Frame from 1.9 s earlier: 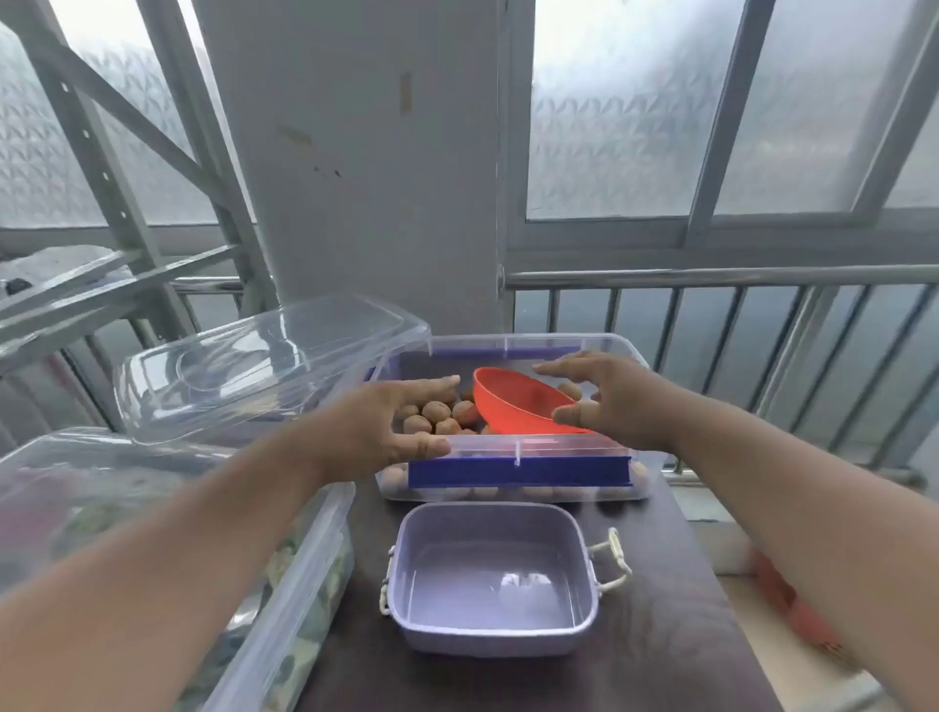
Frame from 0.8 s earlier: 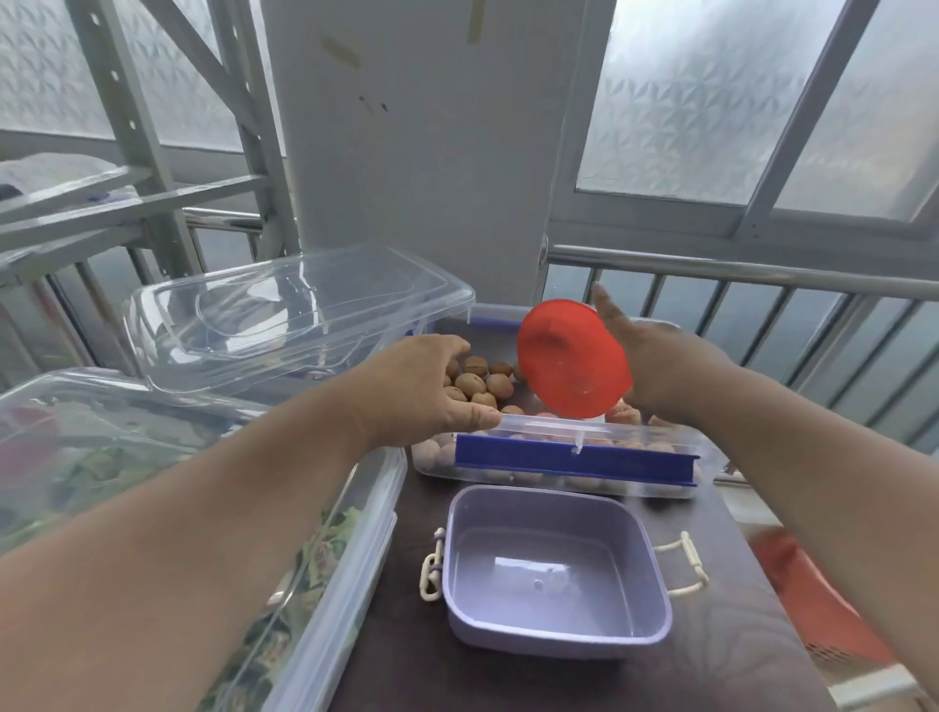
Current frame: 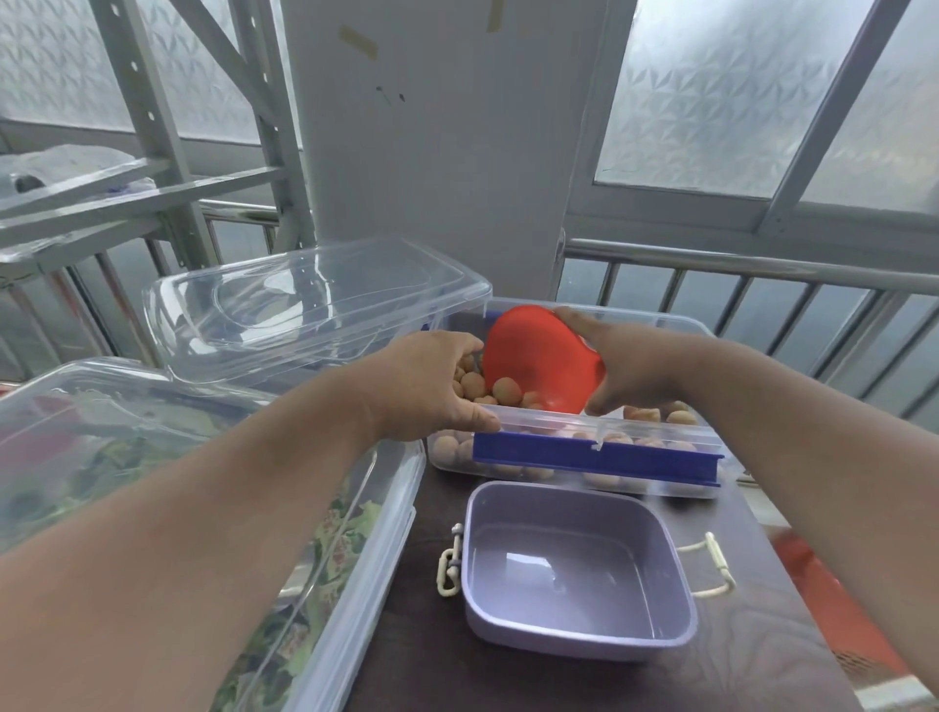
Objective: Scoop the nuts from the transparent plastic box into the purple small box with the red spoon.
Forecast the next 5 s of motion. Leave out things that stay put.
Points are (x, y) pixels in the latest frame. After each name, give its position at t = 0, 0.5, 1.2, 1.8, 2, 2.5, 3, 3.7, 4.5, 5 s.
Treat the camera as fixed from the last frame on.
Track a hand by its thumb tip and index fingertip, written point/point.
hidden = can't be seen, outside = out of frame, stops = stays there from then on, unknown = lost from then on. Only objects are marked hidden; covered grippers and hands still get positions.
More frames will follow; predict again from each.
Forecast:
red plastic scoop: (540, 360) (531, 362) (586, 326) (614, 396) (601, 448) (574, 519) (587, 548) (581, 512) (577, 524) (622, 372)
bunch of walnuts: (506, 393) (500, 394) (547, 358) (566, 436) (556, 489) (547, 551) (557, 586) (533, 570) stops
left hand: (498, 426)/(483, 367) (501, 428)/(483, 357) (491, 425)/(478, 372) (489, 421)/(501, 385) (482, 424)/(481, 406) (469, 416)/(476, 410) (469, 416)/(476, 409) (469, 417)/(478, 409) (474, 418)/(481, 406) (473, 417)/(476, 399)
right hand: (595, 409)/(553, 303) (551, 424)/(551, 320) (614, 399)/(616, 291) (678, 493)/(663, 335) (666, 552)/(651, 371) (643, 615)/(629, 439) (665, 583)/(645, 450) (700, 592)/(612, 457) (693, 608)/(598, 472) (675, 477)/(703, 300)

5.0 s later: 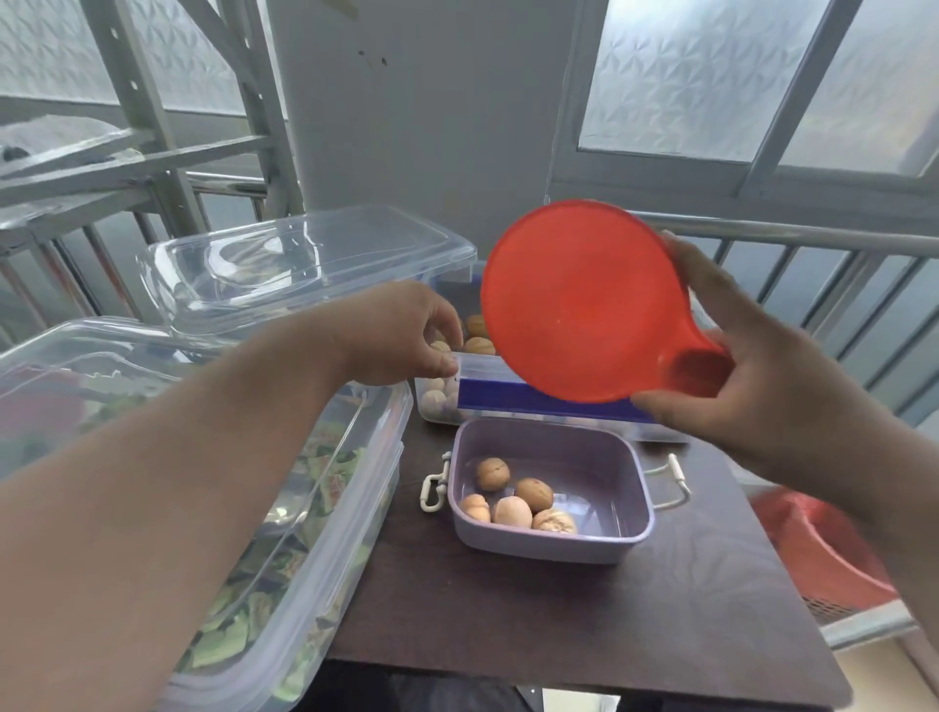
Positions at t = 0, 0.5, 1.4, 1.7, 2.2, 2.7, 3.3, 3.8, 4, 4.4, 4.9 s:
red plastic scoop: (587, 302) (530, 273) (487, 313) (499, 324) (505, 337) (498, 320) (518, 267) (576, 306) (591, 350) (591, 397) (563, 429)
bunch of walnuts: hidden hidden hidden hidden (471, 349) (471, 331) (506, 277) (557, 322) (567, 369) (559, 415) (533, 450)
left hand: (458, 364)/(461, 348) (453, 361)/(448, 354) (444, 357)/(446, 357) (446, 353)/(442, 353) (451, 353)/(446, 344) (452, 355)/(440, 305) (450, 353)/(438, 299) (448, 351)/(453, 354) (457, 353)/(460, 357) (460, 358)/(472, 355) (462, 358)/(472, 353)
right hand: (637, 401)/(658, 232) (564, 312)/(555, 211) (528, 361)/(482, 267) (533, 368)/(493, 291) (534, 370)/(508, 352) (537, 350)/(518, 330) (566, 307)/(550, 280) (647, 360)/(609, 311) (672, 428)/(627, 338) (642, 496)/(641, 335) (601, 534)/(625, 368)

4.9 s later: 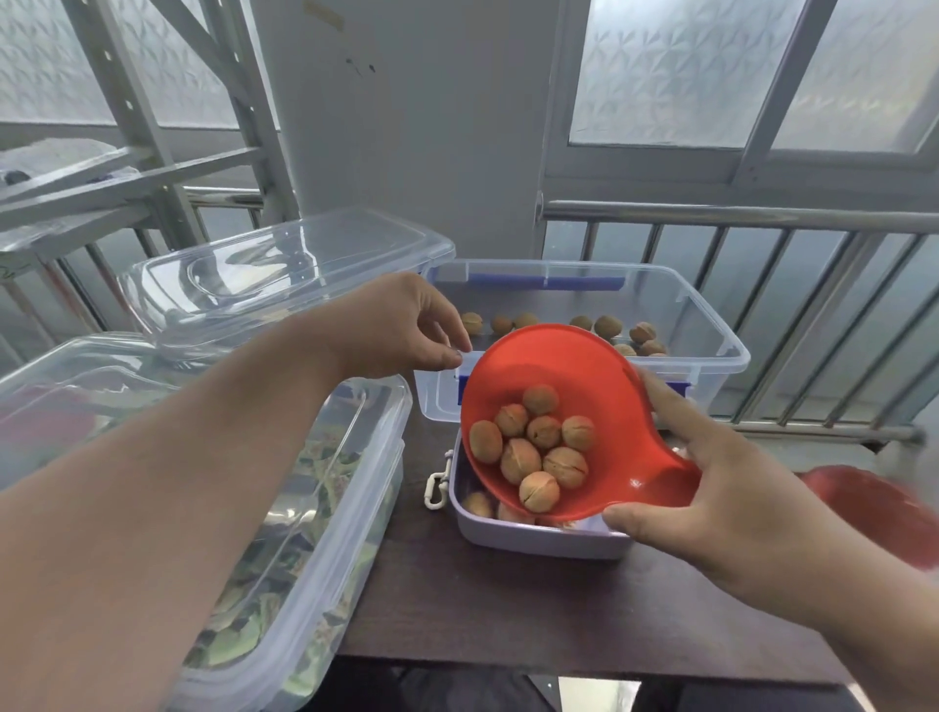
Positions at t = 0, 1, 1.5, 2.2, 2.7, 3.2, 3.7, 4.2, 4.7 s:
red plastic scoop: (560, 421) (622, 425) (611, 420) (642, 411) (634, 409) (678, 318) (604, 257) (586, 284) (586, 312)
bunch of walnuts: (534, 445) (588, 460) (568, 456) (599, 470) (554, 483) stops
right hand: (603, 523)/(618, 358) (663, 540)/(683, 368) (645, 532)/(658, 365) (691, 560)/(695, 370) (697, 553)/(688, 373) (692, 426)/(779, 266) (635, 323)/(661, 192) (630, 312)/(610, 225) (638, 352)/(600, 257)

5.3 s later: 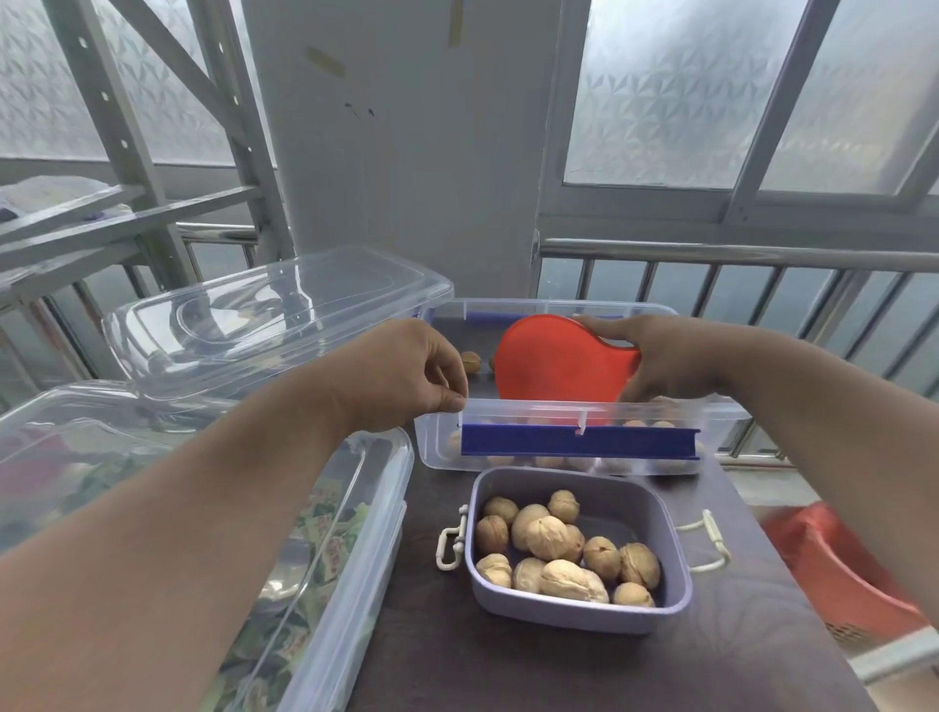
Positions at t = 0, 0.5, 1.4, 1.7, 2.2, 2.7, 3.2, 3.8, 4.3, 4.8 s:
red plastic scoop: (558, 363) (500, 368) (497, 380) (493, 387) (498, 370) (531, 340) (583, 326) (604, 377) (577, 454) (598, 451)
bunch of walnuts: hidden hidden (480, 392) (480, 401) (478, 386) (518, 346) (567, 335) (577, 400) (548, 484) (567, 484)
left hand: (460, 401)/(463, 403) (458, 401)/(467, 401) (458, 405)/(466, 400) (457, 405)/(464, 404) (460, 409)/(451, 376) (456, 407)/(442, 380) (458, 406)/(443, 385) (473, 426)/(445, 421) stops
right hand: (611, 406)/(568, 312) (532, 421)/(503, 353) (530, 431)/(512, 388) (527, 421)/(515, 409) (527, 397)/(515, 388) (576, 365)/(565, 367) (631, 360)/(619, 348) (671, 461)/(649, 372) (642, 565)/(639, 400) (656, 574)/(668, 391)

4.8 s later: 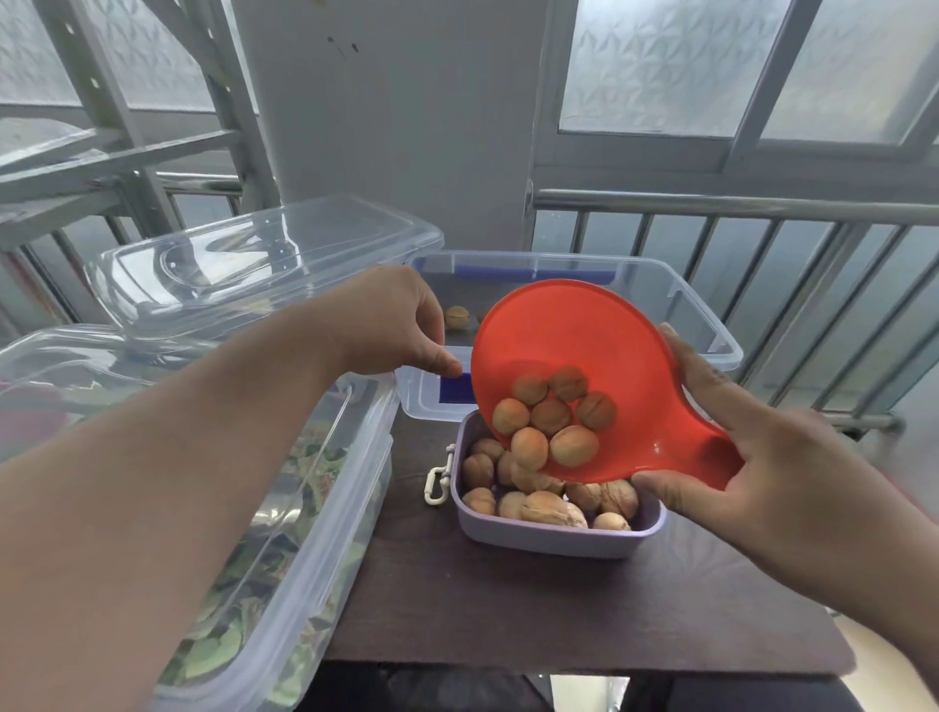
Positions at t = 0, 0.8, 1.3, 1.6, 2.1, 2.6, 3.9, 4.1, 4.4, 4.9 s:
red plastic scoop: (578, 380) (623, 365) (619, 408) (637, 372) (604, 401) (638, 277) (469, 282) (458, 266) (464, 283) (456, 276)
bunch of walnuts: (550, 418) (579, 415) (578, 460) (552, 478) stops
right hand: (629, 494)/(648, 319) (663, 487)/(709, 304) (696, 549)/(708, 376) (716, 483)/(735, 330) (713, 478)/(693, 362) (658, 370)/(712, 242) (520, 283)/(450, 263) (513, 278)/(444, 239) (512, 278)/(444, 254) (506, 271)/(453, 234)

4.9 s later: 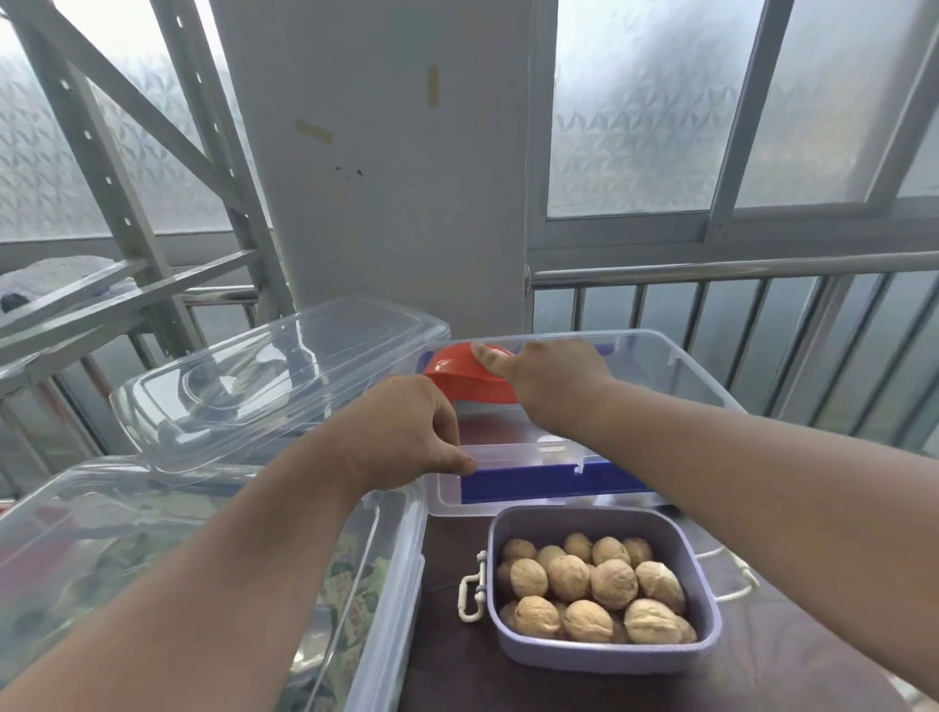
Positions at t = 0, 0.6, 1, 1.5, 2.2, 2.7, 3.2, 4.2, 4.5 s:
red plastic scoop: (469, 373) (475, 390) (583, 386) (603, 404) (611, 377) (602, 378) (623, 394) (530, 410) (488, 411)
right hand: (518, 365)/(464, 334) (525, 381)/(457, 370) (630, 366)/(567, 357) (662, 377)/(606, 381) (690, 349)/(634, 345) (654, 344)/(607, 341) (684, 376)/(637, 365) (578, 427)/(555, 388) (528, 427)/(517, 408)

